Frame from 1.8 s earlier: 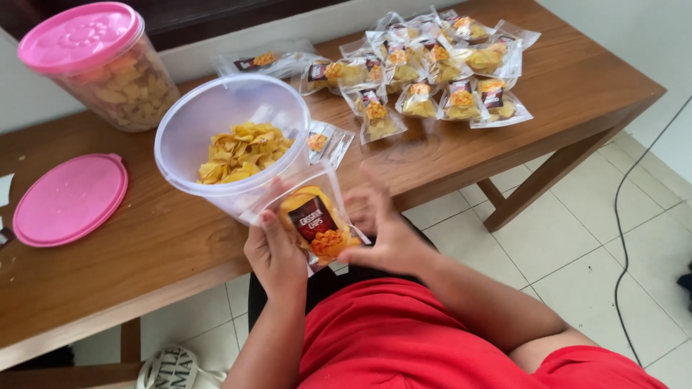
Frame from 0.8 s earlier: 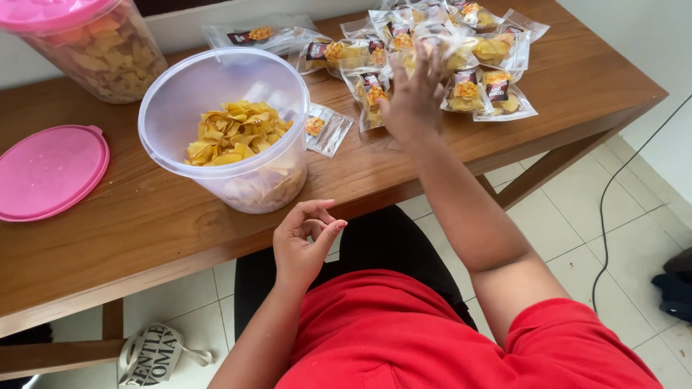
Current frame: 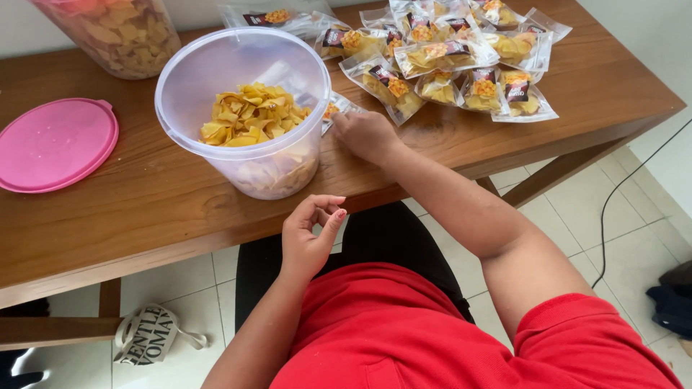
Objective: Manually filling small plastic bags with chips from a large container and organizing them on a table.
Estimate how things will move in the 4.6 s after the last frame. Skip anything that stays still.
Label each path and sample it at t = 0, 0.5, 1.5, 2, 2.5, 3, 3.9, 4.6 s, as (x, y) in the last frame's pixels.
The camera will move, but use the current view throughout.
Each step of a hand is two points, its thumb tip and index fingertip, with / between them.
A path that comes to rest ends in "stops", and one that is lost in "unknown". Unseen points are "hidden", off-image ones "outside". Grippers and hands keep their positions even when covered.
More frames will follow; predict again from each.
clear labeled zip bag: (335, 109) (367, 94) (331, 181) (330, 182) (330, 183) (327, 182) stops
left hand: (341, 211)/(342, 201) (340, 206)/(337, 192) (365, 232)/(335, 207) (365, 235)/(335, 206) (364, 238)/(331, 212) (365, 230)/(328, 209) (357, 224)/(351, 214) (348, 213)/(349, 206)
right hand: (338, 129)/(342, 123) (401, 95)/(403, 95) (355, 223)/(345, 200) (352, 224)/(342, 203) (352, 224)/(339, 211) (352, 216)/(334, 212) (356, 224)/(348, 190) (349, 215)/(350, 160)

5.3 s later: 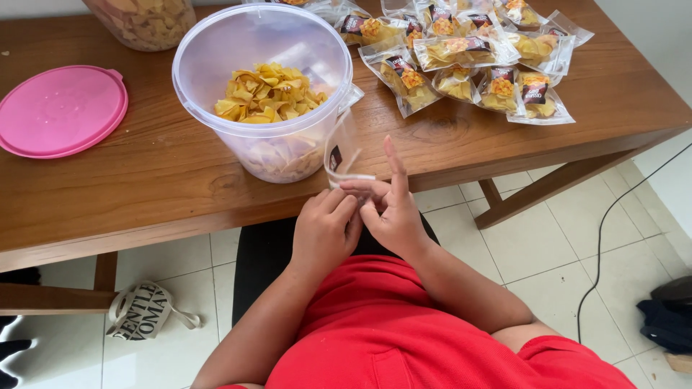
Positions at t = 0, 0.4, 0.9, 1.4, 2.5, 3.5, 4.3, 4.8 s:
clear labeled zip bag: (344, 162) (346, 165) (349, 165) (320, 205) (354, 211) (329, 193) (334, 196) (356, 232)
left hand: (359, 205)/(355, 213) (352, 207)/(351, 213) (354, 200)/(348, 215) (280, 223)/(284, 240) (381, 256)/(343, 229) (355, 227)/(353, 227) (392, 248)/(380, 229) (350, 255)/(349, 198)
right hand: (368, 200)/(390, 140) (356, 198)/(358, 185) (357, 194)/(370, 199) (379, 207)/(376, 149) (367, 237)/(363, 204) (355, 212)/(350, 189) (369, 211)/(355, 207) (381, 258)/(376, 217)

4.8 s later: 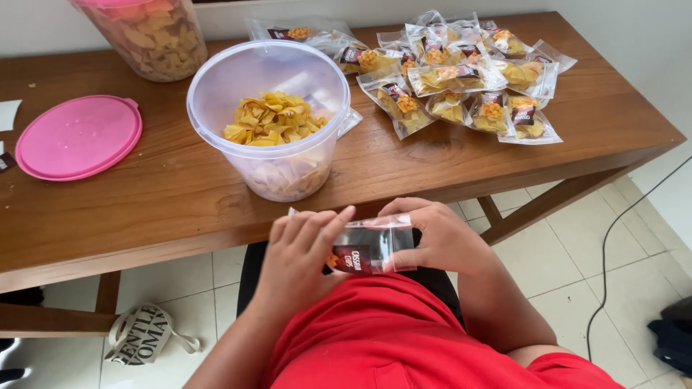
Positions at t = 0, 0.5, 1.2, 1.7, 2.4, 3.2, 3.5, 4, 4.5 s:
clear labeled zip bag: (357, 245) (346, 230) (339, 227) (340, 224) (347, 228) (334, 224) (307, 241) (282, 239) (268, 247)
left hand: (351, 268)/(350, 212) (324, 264)/(332, 199) (310, 254)/(337, 205) (292, 253)/(320, 193) (341, 301)/(329, 203) (350, 297)/(314, 201) (328, 251)/(308, 215) (310, 255)/(268, 208) (300, 263)/(254, 210)
right hand: (381, 270)/(375, 230) (367, 236)/(363, 221) (394, 215)/(360, 220) (365, 240)/(354, 221) (367, 252)/(360, 209) (353, 247)/(359, 223) (323, 258)/(304, 227) (294, 135)/(249, 76) (306, 140)/(250, 92)

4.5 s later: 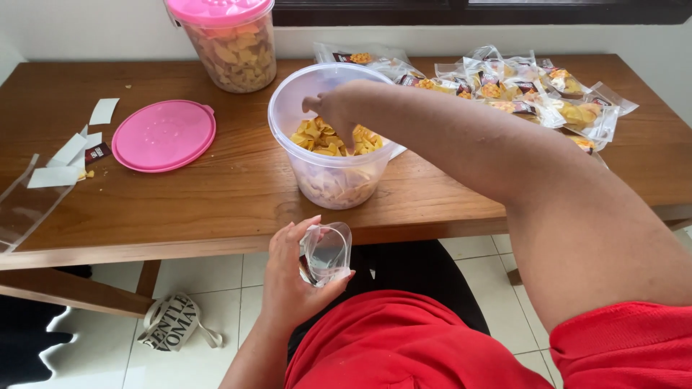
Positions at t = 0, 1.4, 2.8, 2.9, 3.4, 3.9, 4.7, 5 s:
clear labeled zip bag: (324, 255) (309, 233) (311, 83) (316, 80) (252, 61) (280, 111) (297, 115) (295, 116)
handful of yellow chips: hidden (329, 127) (346, 48) (342, 60) hidden hidden hidden hidden
left hand: (350, 274)/(318, 219) (336, 253)/(293, 198) (358, 95)/(313, 44) (364, 91)/(315, 37) (275, 36)/outside (311, 108)/(277, 57) (326, 120)/(291, 68) (328, 121)/(288, 68)
right hand: (360, 159)/(313, 110) (337, 139)/(324, 122) (346, 55)/(335, 6) (340, 45)/(331, 26) (342, 43)/(332, 37) (343, 163)/(303, 138) (332, 172)/(315, 145) (316, 171)/(316, 155)

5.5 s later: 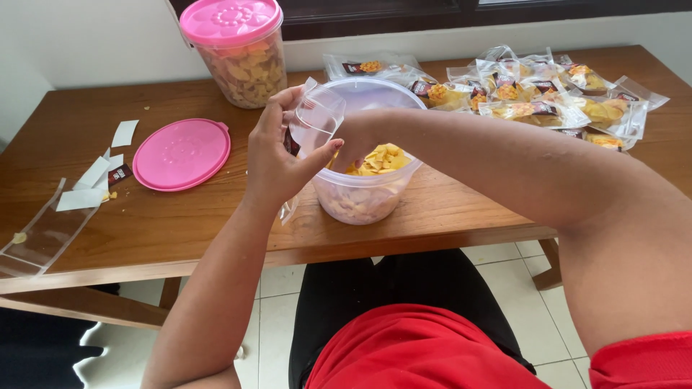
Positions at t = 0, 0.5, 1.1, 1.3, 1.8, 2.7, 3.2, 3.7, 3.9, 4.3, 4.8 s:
clear labeled zip bag: (307, 138) (308, 137) (300, 139) (317, 122) (318, 109) (318, 104) (328, 84) (251, 88) (247, 119) (247, 130) (281, 133)
handful of yellow chips: hidden hidden (374, 92) (368, 79) (365, 56) (364, 42) (351, 53) hidden hidden hidden hidden
left hand: (341, 145)/(301, 93) (344, 144)/(302, 93) (341, 147)/(303, 99) (361, 135)/(324, 85) (357, 115)/(342, 78) (351, 95)/(345, 59) (364, 80)/(335, 29) (258, 58)/(196, 27) (215, 96)/(219, 49) (228, 113)/(237, 71) (316, 129)/(284, 77)
right hand: (328, 180)/(315, 159) (348, 188)/(328, 169) (385, 110)/(362, 86) (378, 102)/(354, 75) (372, 76)/(357, 53) (361, 63)/(348, 47) (378, 6)/outside (378, 179)/(336, 130) (368, 190)/(339, 155) (374, 180)/(351, 158) (365, 136)/(354, 118)

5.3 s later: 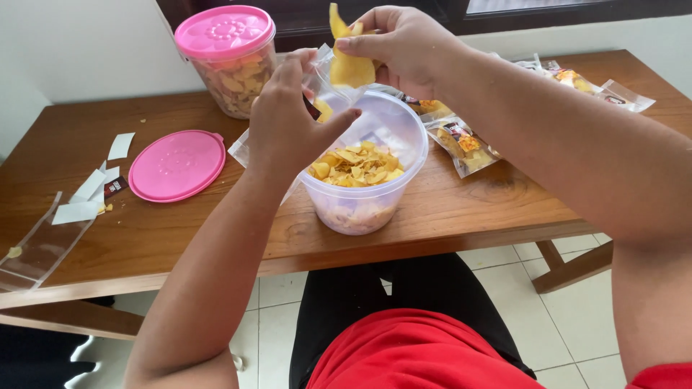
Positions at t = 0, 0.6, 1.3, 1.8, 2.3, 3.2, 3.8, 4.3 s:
clear labeled zip bag: (314, 110) (325, 104) (321, 105) (311, 100) (271, 98) (241, 128) (285, 143) (299, 115)
handful of yellow chips: (349, 56) (358, 62) (355, 70) (326, 63) (264, 59) hidden hidden hidden
handful of yellow chips: hidden hidden hidden hidden hidden hidden (358, 90) (306, 85)
left hand: (358, 109)/(315, 57) (364, 105)/(325, 50) (358, 107)/(320, 54) (344, 98)/(305, 50) (276, 71)/(258, 39) (279, 120)/(209, 90) (331, 146)/(291, 96) (338, 100)/(293, 53)
right hand: (338, 43)/(350, 38) (346, 65)/(350, 67) (340, 46)/(335, 47) (328, 47)/(316, 49) (327, 15)/(312, 23) (373, 192)/(352, 176) (374, 104)/(361, 93) (321, 32)/(304, 8)

